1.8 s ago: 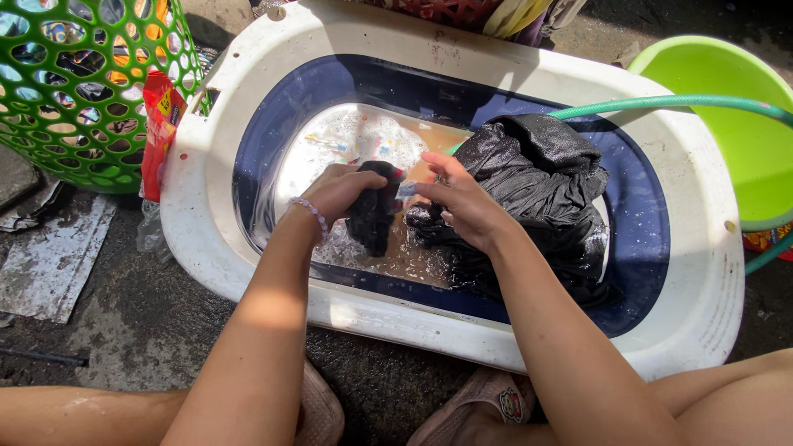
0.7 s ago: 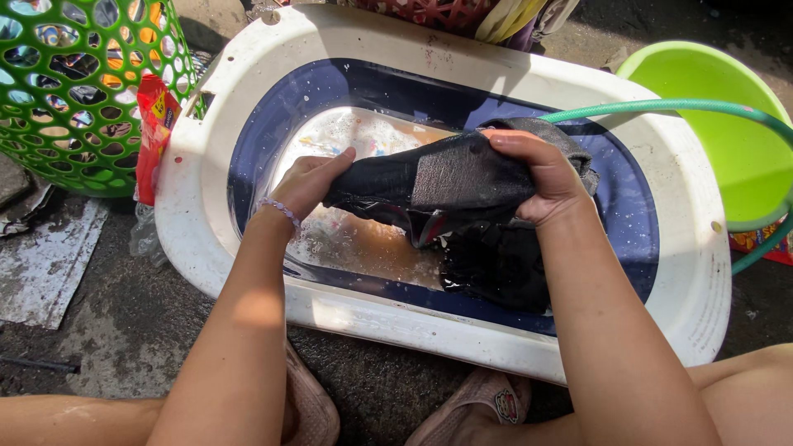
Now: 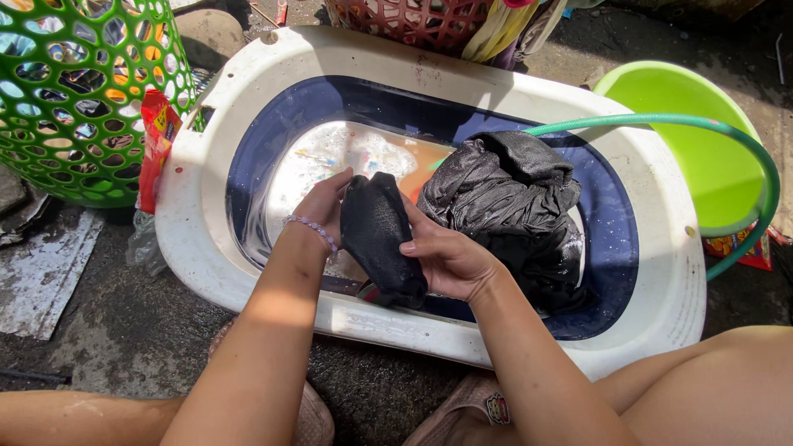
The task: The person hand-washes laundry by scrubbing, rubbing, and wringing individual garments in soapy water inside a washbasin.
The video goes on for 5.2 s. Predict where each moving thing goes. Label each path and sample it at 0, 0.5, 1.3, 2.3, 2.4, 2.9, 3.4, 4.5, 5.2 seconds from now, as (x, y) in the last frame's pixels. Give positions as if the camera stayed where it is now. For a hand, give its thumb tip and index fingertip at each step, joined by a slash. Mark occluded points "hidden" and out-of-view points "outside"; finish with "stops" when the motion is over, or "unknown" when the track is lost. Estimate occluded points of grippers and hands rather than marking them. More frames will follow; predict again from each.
dark underwear with red-striped waistband: (379, 235) (377, 222) (412, 214) (347, 192) (339, 201) (396, 224) (403, 193) (409, 179) (420, 188)
left hand: (353, 167)/(372, 182) (394, 185)/(393, 185) (398, 173)/(412, 186) (343, 198)/(356, 200) (358, 191)/(379, 188) (386, 180)/(400, 188) (397, 224)/(399, 226) (374, 160)/(382, 173) (397, 153)/(415, 163)
right hand: (404, 255)/(376, 200) (397, 190)/(385, 196) (404, 136)/(406, 177) (359, 135)/(354, 143) (315, 178)/(322, 169) (401, 162)/(396, 185) (473, 96)/(457, 102) (455, 147)/(449, 141) (410, 130)/(413, 153)

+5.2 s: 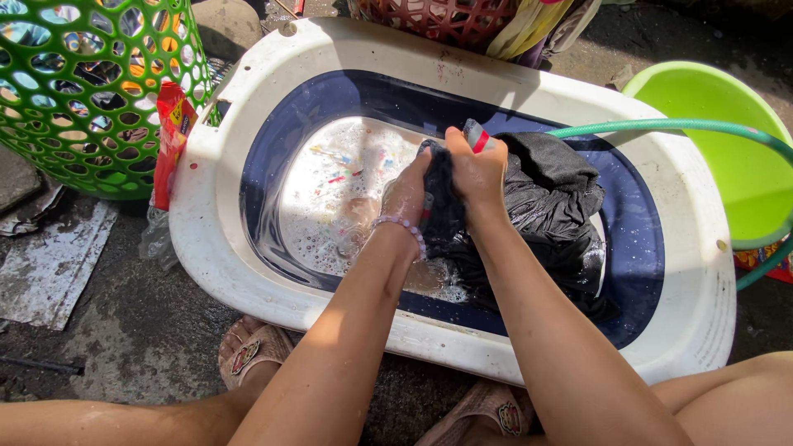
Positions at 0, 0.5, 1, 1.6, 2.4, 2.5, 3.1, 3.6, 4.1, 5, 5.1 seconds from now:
dark underwear with red-striped waistband: (444, 192) (437, 177) (402, 254) (381, 223) (436, 229) (440, 232) (355, 216) hidden hidden hidden hidden
large black garment: (539, 217) (539, 217) (539, 217) (539, 217) (539, 217) (539, 217) (539, 217) (539, 217) (539, 217) (516, 222) (513, 224)
left hand: (421, 153)/(438, 164) (431, 132)/(444, 154) (386, 243)/(372, 247) (389, 183)/(414, 175) (428, 192)/(442, 197) (434, 182)/(452, 190) (329, 196)/(323, 217) outside (416, 292)/(396, 278) (402, 281)/(392, 250) (403, 276)/(397, 256)
right hand: (436, 130)/(439, 155) (457, 140)/(450, 149) (415, 277)/(412, 265) (365, 212)/(370, 208) (452, 171)/(444, 184) (450, 170)/(440, 183) (419, 243)/(400, 247) (426, 284)/(413, 292) (476, 296)/(504, 276) (493, 202)/(479, 221) (585, 207)/(567, 222)

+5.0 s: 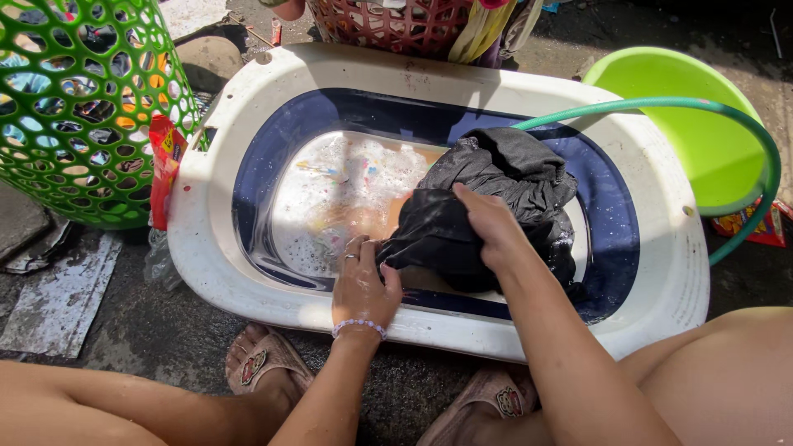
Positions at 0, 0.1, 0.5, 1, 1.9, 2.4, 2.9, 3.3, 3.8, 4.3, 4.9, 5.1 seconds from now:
orange-red garment: (404, 202) (404, 202) (404, 202) (392, 203) (388, 190) (414, 223) (503, 241) (481, 222) (445, 172) (411, 263) (392, 262) (406, 249)
large black garment: (489, 211) (490, 214) (518, 214) stops
left hand: (381, 268)/(370, 240) (382, 264)/(375, 246) (382, 263)/(377, 258) (374, 264)/(369, 254) (378, 263)/(373, 249) (386, 254)/(369, 237) (403, 206)/(395, 206) (404, 179)/(385, 163) (363, 181)/(369, 174) (412, 146)/(419, 149) (374, 175)/(371, 160) (393, 173)/(383, 175)
right hand: (462, 191)/(452, 210) (548, 189)/(535, 205) (398, 234)/(405, 216) (385, 234)/(412, 216) (381, 222)/(380, 219) (443, 180)/(433, 190) (549, 152)/(542, 114) (514, 162)/(531, 104) (509, 118)/(568, 21) (425, 219)/(419, 188) (402, 242)/(406, 230) (410, 234)/(433, 199)

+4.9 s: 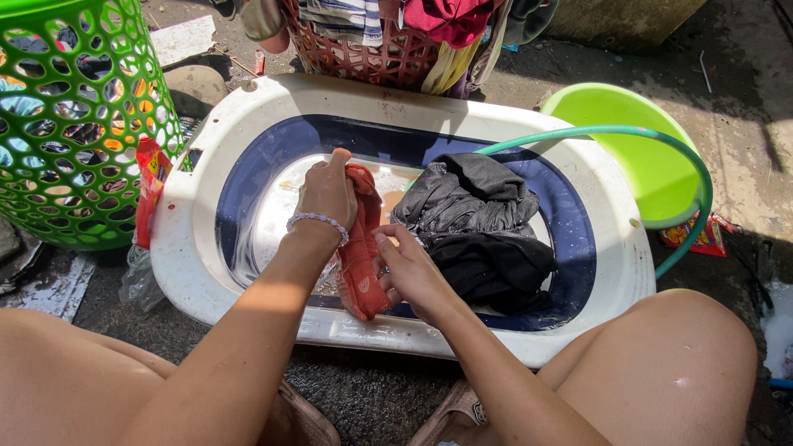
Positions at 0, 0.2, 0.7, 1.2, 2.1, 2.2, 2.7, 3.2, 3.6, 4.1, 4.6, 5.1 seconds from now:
orange-red garment: (361, 242) (374, 236) (408, 224) (376, 200) (352, 195) (343, 196) (349, 237) (337, 184) (382, 204) (373, 176) (394, 172) (368, 193)
left hand: (350, 186)/(348, 174) (367, 184)/(358, 187) (374, 219)/(388, 218) (363, 174)/(390, 170) (333, 192)/(332, 184) (343, 222)/(340, 217) (347, 197)/(351, 209) (310, 175)/(350, 174) (378, 176)/(391, 178) (358, 183)/(370, 171) (371, 174)/(379, 164) (377, 150)/(377, 140)
right hand: (374, 240)/(378, 231) (382, 237)/(403, 207) (431, 175)/(411, 178) (399, 196)/(382, 195) (377, 189)/(388, 166) (363, 207)/(370, 176) (382, 268)/(380, 257) (338, 138)/(329, 157) (380, 145)/(384, 169) (390, 139)/(386, 141) (340, 154)/(352, 163) (385, 167)/(376, 166)

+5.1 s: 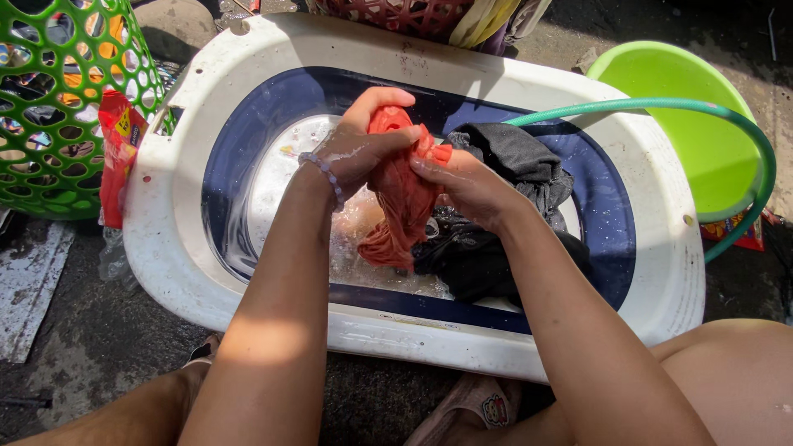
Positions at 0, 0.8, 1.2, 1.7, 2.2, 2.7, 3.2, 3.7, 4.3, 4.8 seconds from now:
orange-red garment: (400, 192) (424, 213) (424, 175) (413, 170) (412, 201) (359, 170) (416, 188) (384, 238) (404, 199) (455, 197)
left hand: (419, 140)/(416, 122) (416, 152)/(436, 162) (412, 205)/(413, 195) (403, 149)/(418, 154) (412, 183)/(404, 186) (335, 148)/(371, 126) (411, 141)/(421, 169) (379, 260)/(361, 233) (360, 172)/(387, 174) (433, 157)/(450, 169)
right hand: (424, 159)/(411, 155) (419, 117)/(423, 152) (442, 145)/(434, 146) (398, 152)/(414, 153) (436, 140)/(429, 148) (353, 103)/(352, 102) (436, 151)/(429, 158) (423, 255)/(427, 256) (447, 169)/(425, 171) (447, 142)/(445, 156)

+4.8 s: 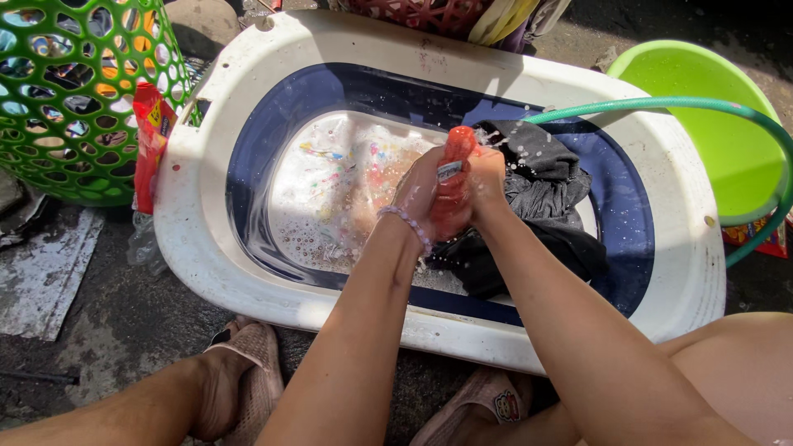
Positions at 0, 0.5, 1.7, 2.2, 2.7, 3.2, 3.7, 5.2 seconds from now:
orange-red garment: (451, 188) (403, 195) (350, 160) outside outside stops
large black garment: (533, 208) (533, 208) (533, 208) (533, 208) (533, 208) (510, 206) (482, 200) (449, 212)
left hand: (429, 147)/(445, 159) (415, 145)/(421, 160) (328, 93)/(328, 123) outside (366, 206)/(378, 206) (488, 280)/(473, 292) (483, 279)/(469, 288) (463, 264)/(454, 270)
right hand: (442, 131)/(441, 146) (425, 150)/(396, 168) (380, 130)/(331, 135) (346, 162)/(318, 157) (597, 230)/(586, 222) (564, 235)/(565, 231) (491, 222)/(496, 213) (458, 263)/(476, 274)

